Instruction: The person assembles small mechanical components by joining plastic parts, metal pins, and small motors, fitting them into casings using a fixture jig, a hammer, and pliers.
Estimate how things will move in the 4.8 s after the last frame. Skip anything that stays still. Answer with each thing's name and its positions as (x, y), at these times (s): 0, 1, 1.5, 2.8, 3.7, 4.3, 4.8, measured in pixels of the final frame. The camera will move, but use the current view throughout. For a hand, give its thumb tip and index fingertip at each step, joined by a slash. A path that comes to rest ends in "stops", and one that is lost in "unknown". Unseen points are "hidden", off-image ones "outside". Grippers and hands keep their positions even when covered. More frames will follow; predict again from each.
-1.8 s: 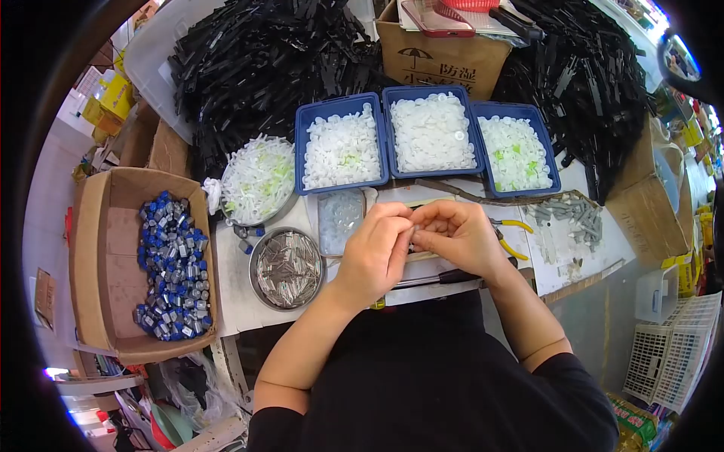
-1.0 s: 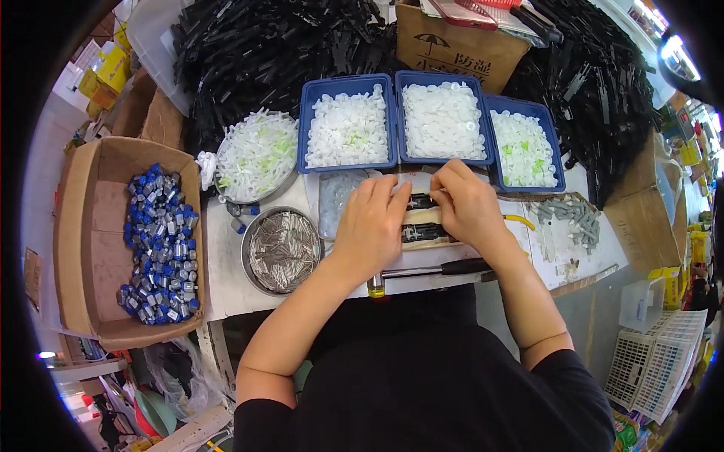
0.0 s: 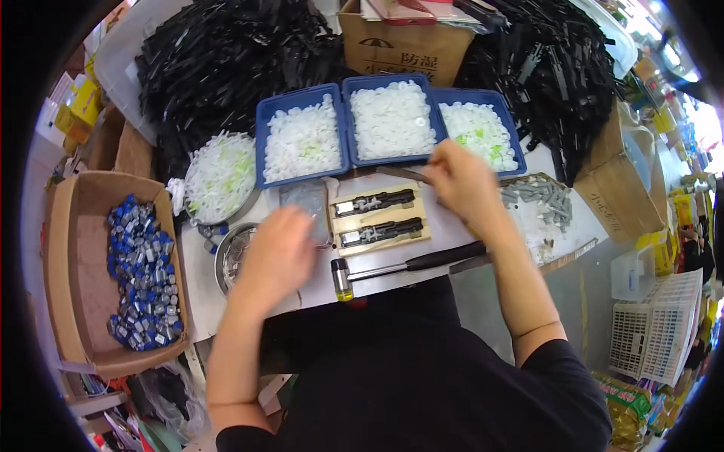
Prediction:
small white plastic gear: hidden (412, 179) (373, 203) hidden hidden hidden hidden
small grey plastic sleeve: hidden hidden hidden hidden (487, 230) (292, 159) hidden
left hand: (323, 249)/(323, 239) (318, 234)/(319, 229) (382, 199)/(384, 196) (402, 265)/(396, 224) (213, 190)/(212, 195) (232, 168)/(225, 166) (229, 174)/(217, 168)
right hand: (446, 176)/(460, 165) (432, 188)/(431, 161) (399, 213)/(400, 184) (405, 233)/(412, 228) (492, 221)/(494, 210) (306, 164)/(308, 148) (242, 153)/(257, 152)

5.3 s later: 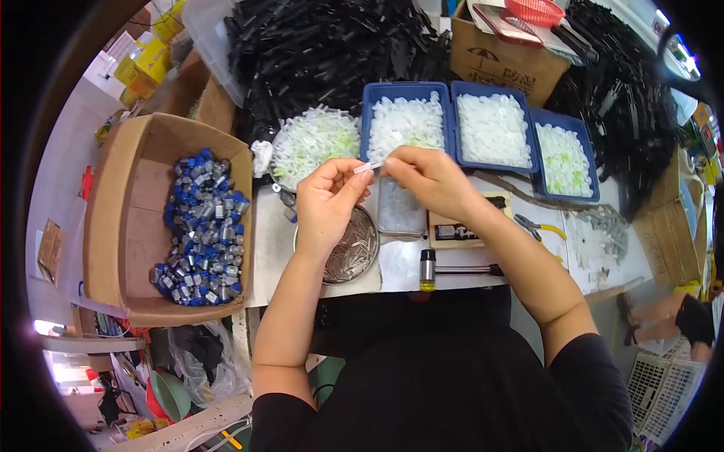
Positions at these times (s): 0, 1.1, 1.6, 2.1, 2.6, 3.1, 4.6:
white plastic stick: (370, 166) (427, 194) (467, 207) hidden hidden hidden hidden
small grey plastic sleeve: hidden (448, 193) (481, 208) (485, 202) hidden hidden hidden
white plastic stick: hidden hidden hidden hidden hidden (255, 140) (453, 220)
small grey plastic sleeve: hidden hidden hidden hidden hidden (581, 211) (465, 221)
left hand: (392, 174)/(391, 170) (431, 207)/(434, 196) (481, 219)/(471, 204) (501, 253)/(489, 211) (310, 154)/(311, 136) (253, 150)/(255, 154) (463, 243)/(468, 225)
right hand: (410, 167)/(412, 176) (480, 215)/(479, 205) (512, 214)/(509, 209) (514, 207)/(516, 202) (605, 226)/(611, 222) (597, 237)/(598, 228) (496, 229)/(493, 221)

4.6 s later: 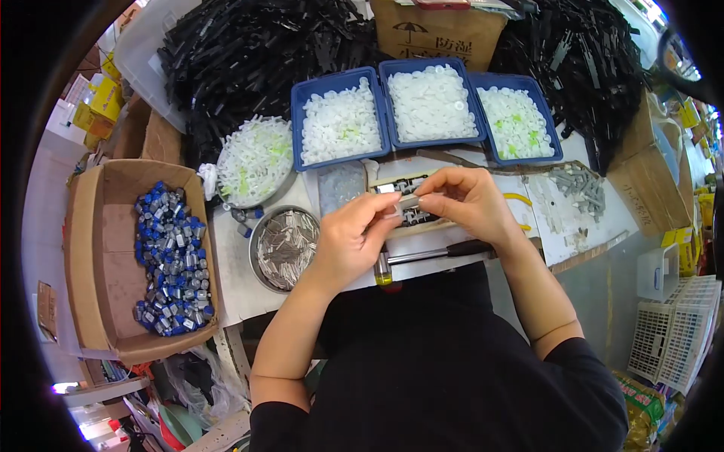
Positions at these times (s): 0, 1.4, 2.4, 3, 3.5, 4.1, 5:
black plastic casing cover: hidden hidden (498, 121) (422, 186) (448, 179) stops
black plastic casing cover: hidden hidden hidden (268, 104) (432, 153) (440, 215) (425, 215)
left hand: (414, 225)/(415, 206) (354, 57)/(340, 57) (329, 56)/(316, 52) (288, 100)/(283, 95) (428, 177)/(451, 160) (384, 211)/(369, 164) (385, 236)/(375, 203)
right hand: (445, 205)/(441, 198) (476, 214)/(477, 204) (518, 137)/(522, 102) (446, 201)/(437, 180) (480, 162)/(467, 141) (470, 225)/(457, 204) (456, 226)/(447, 204)

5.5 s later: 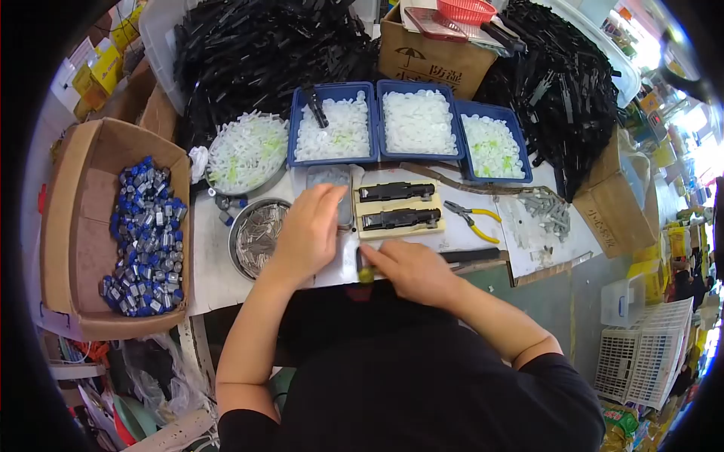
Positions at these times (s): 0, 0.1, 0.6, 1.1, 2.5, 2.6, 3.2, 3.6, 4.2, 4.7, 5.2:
hammer with yellow tip and black handle: (432, 259) (457, 240) (484, 213) (488, 244) (481, 223) (476, 227) (434, 250) (345, 244) stops
yellow-handled pliers: (471, 217) (471, 217) (471, 217) (471, 217) (471, 217) (471, 217) (471, 217) (477, 207) (416, 176) (296, 257) (353, 181)
black casing with gears: (402, 220) (402, 220) (402, 220) (402, 220) (402, 220) (402, 220) (402, 220) (414, 211) (350, 222) (292, 256) (246, 324)
black plastic casing cover: (402, 218) (402, 218) (402, 218) (402, 218) (402, 218) (402, 218) (402, 218) (415, 209) (351, 221) (292, 254) (246, 323)
left hand: (357, 219)/(365, 194) (389, 231)/(382, 192) unknown
right hand: (410, 279)/(386, 258) (441, 243)/(429, 219) (458, 193)/(458, 192) (468, 231)/(469, 225) (448, 218)/(453, 217) (450, 212)/(452, 213) (390, 260)/(388, 249) (479, 250)/(477, 235) (406, 224)/(408, 209) (356, 265)/(344, 251) (410, 201)/(398, 180)

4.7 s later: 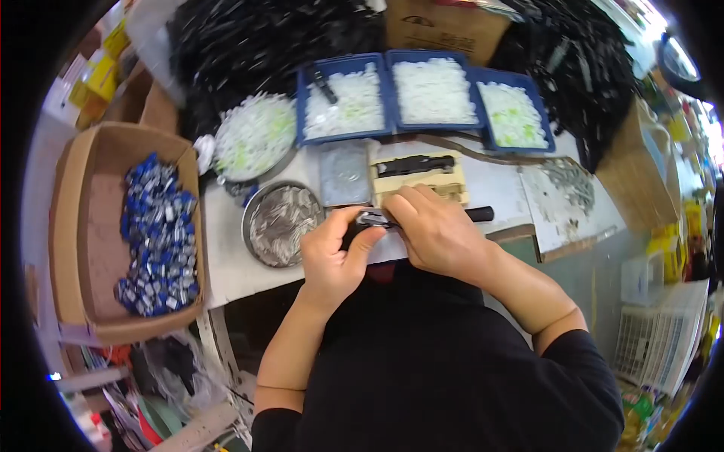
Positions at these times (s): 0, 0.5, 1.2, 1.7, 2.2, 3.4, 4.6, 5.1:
yellow-handled pliers: (387, 221) (436, 142) (433, 137) (438, 189) (510, 172) (503, 183) stops
black casing with gears: (414, 167) (414, 167) (404, 175) (324, 318) hidden hidden hidden hidden
black casing with gears: (360, 226) (298, 310) hidden hidden hidden hidden hidden hidden
black plastic casing cover: (414, 165) (414, 165) (404, 173) (324, 317) hidden hidden hidden hidden
black plastic casing cover: (360, 224) (298, 308) hidden hidden hidden hidden hidden hidden
black plastic casing half: hidden hidden hidden hidden hidden hidden (522, 125) (450, 153)
left hand: (401, 232)/(388, 218) (326, 323)/(321, 301) (449, 170)/(439, 163) (353, 336)/(349, 317) outside (167, 301)/(291, 355) (474, 265)/(480, 209) (272, 198)/(282, 178)
right hand: (427, 230)/(417, 216) (471, 164)/(458, 143) (457, 175)/(453, 159) (482, 205)/(471, 198) (535, 180)/(536, 169) (569, 126)/(577, 116) (546, 119)/(555, 111) (470, 151)/(480, 153)

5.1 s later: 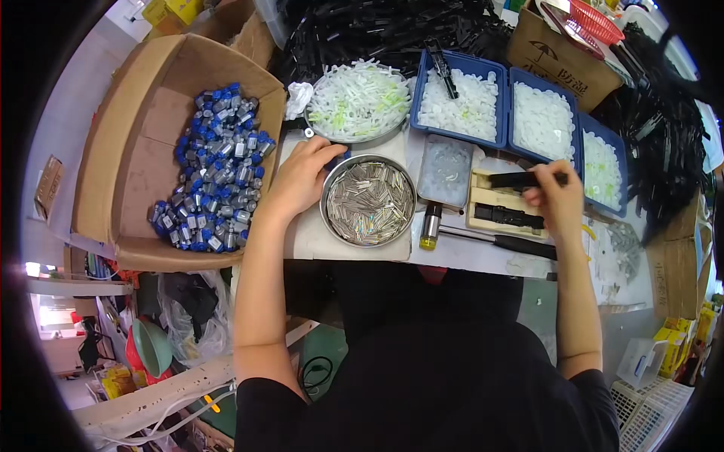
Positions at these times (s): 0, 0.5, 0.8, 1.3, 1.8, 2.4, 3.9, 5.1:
black plastic casing half: (525, 180) (498, 194) (484, 184) stops
small motor with blue cap: hidden (306, 197) (296, 222) (442, 220) (470, 179) hidden (474, 181) (474, 181)
small motor with blue cap: hidden hidden (286, 210) (286, 210) (274, 192) (461, 177) (474, 212) (474, 212)
left hand: (344, 167)/(361, 151) (326, 210)/(319, 201) (313, 232)/(305, 225) (453, 248)/(458, 232) (290, 206)/(288, 193) (481, 182)/(479, 184) (371, 201)/(377, 197) (427, 181)/(429, 175)
right hand: (544, 184)/(551, 188) (511, 230)/(514, 203) (468, 258)/(486, 209) (466, 245)/(452, 208) (495, 191)/(495, 177) (497, 208)/(506, 195) (501, 194)/(493, 182) (470, 126)/(471, 115)

